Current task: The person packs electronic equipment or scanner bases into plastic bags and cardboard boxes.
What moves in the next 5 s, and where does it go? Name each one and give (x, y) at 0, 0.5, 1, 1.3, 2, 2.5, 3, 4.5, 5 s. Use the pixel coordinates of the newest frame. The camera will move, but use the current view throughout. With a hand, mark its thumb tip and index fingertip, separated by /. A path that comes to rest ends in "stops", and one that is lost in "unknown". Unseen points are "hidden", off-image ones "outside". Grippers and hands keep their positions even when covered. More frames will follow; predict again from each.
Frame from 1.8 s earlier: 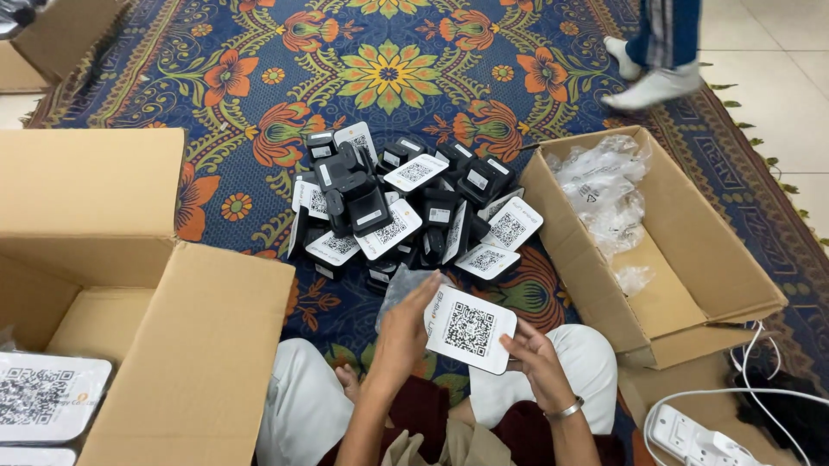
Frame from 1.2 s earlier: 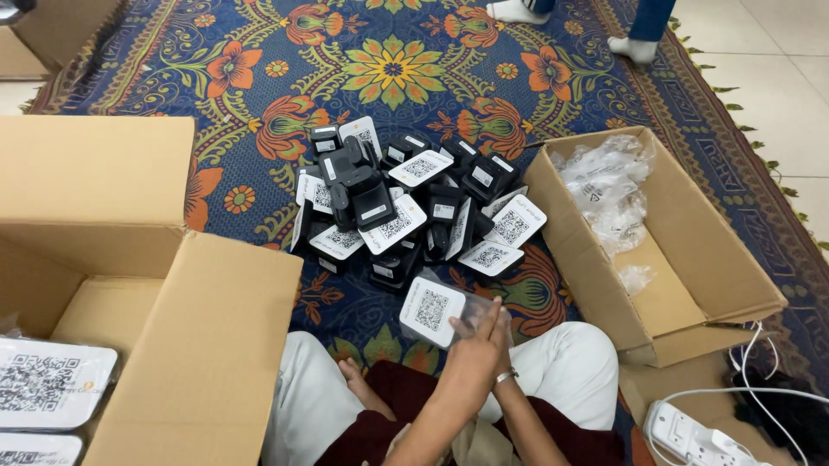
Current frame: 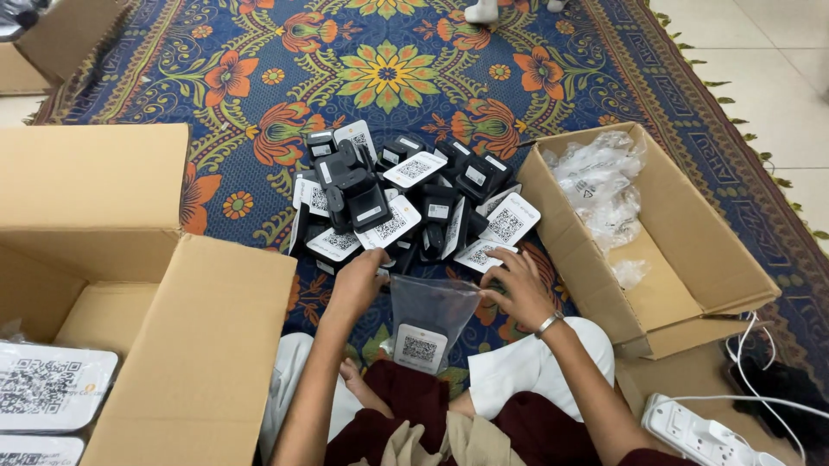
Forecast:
black device with white QR code panel: (418, 348) (418, 353) (420, 352) (427, 355) (471, 226) (279, 163) (41, 261) hidden hidden
clear plastic bag: (427, 320) (425, 327) (425, 331) (428, 348) (467, 219) (266, 158) (20, 262) hidden hidden
clear plastic bag: (628, 273) (628, 273) (628, 273) (628, 273) (628, 273) (628, 273) (628, 273) (628, 273) (585, 259)
left hand: (385, 280)/(386, 266) (411, 301)/(417, 293) (419, 312)/(422, 306) (437, 336)/(432, 311) (453, 224)/(438, 215) (254, 215)/(261, 184) (55, 286)/(63, 278) (507, 179)/(509, 165) (556, 246)/(563, 235)
right hand: (481, 299)/(485, 294) (453, 324)/(448, 318) (437, 305)/(432, 298) (427, 315)/(424, 309) (480, 249)/(492, 232) (310, 192)/(337, 111) (98, 255)/(61, 199) (549, 191)/(550, 179) (591, 284)/(593, 278)

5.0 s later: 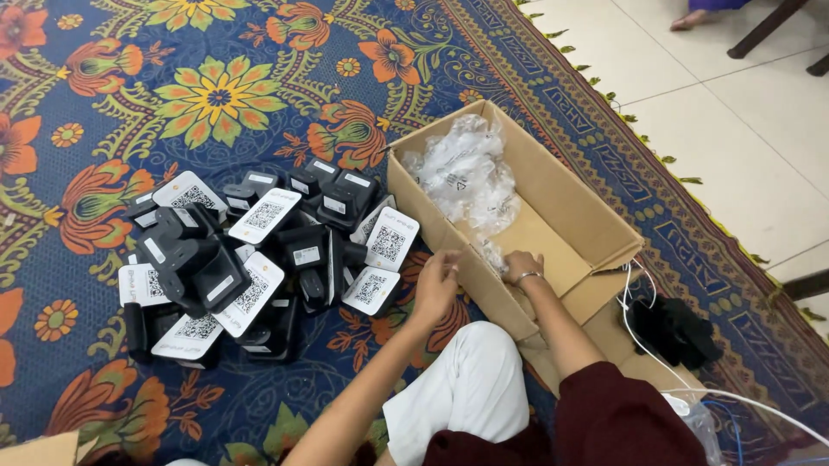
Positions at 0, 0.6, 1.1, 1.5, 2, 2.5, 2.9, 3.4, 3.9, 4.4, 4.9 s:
clear plastic bag: (492, 255) (370, 328) (289, 413) (293, 395) (282, 407) (295, 413) (227, 430) (275, 417) (261, 419) (221, 429) (197, 449)
left hand: (453, 267)/(457, 252) (336, 309)/(346, 291) (209, 409)/(215, 395) (201, 406)/(213, 402) (222, 428)/(201, 411) (224, 416)/(217, 404) (150, 439)/(159, 433) (169, 441)/(169, 434) (166, 432)/(149, 425) (306, 416)/(283, 406) (166, 445)/(169, 443)
right hand: (505, 277)/(506, 269) (380, 363)/(373, 315) (341, 360)/(341, 361) (375, 331)/(379, 339) (361, 345)/(353, 352) (355, 367)/(348, 369) (391, 337)/(381, 352) (387, 329)/(377, 336) (334, 411)/(340, 329) (311, 457)/(296, 365) (299, 363)/(291, 355)

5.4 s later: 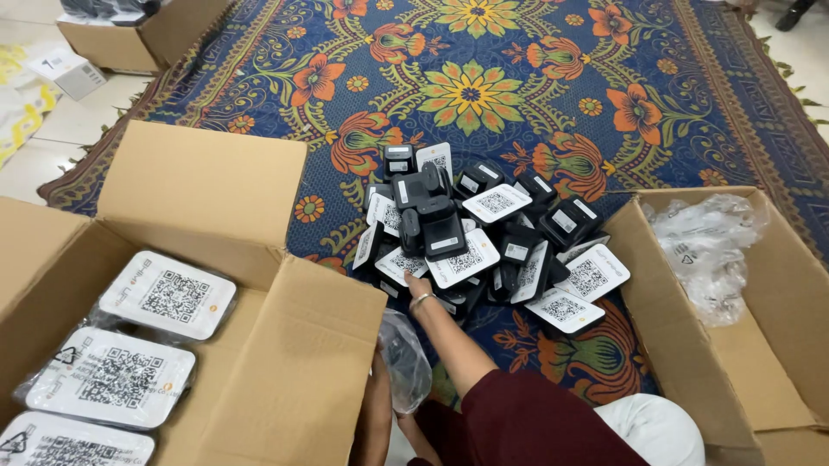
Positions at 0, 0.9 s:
clear plastic bag: (403, 360) (503, 355)
black device with white QR code panel: (403, 267) (599, 387)
left hand: (373, 343)/(368, 339) (459, 363)/(471, 328)
right hand: (400, 267)/(397, 274) (618, 402)/(603, 377)

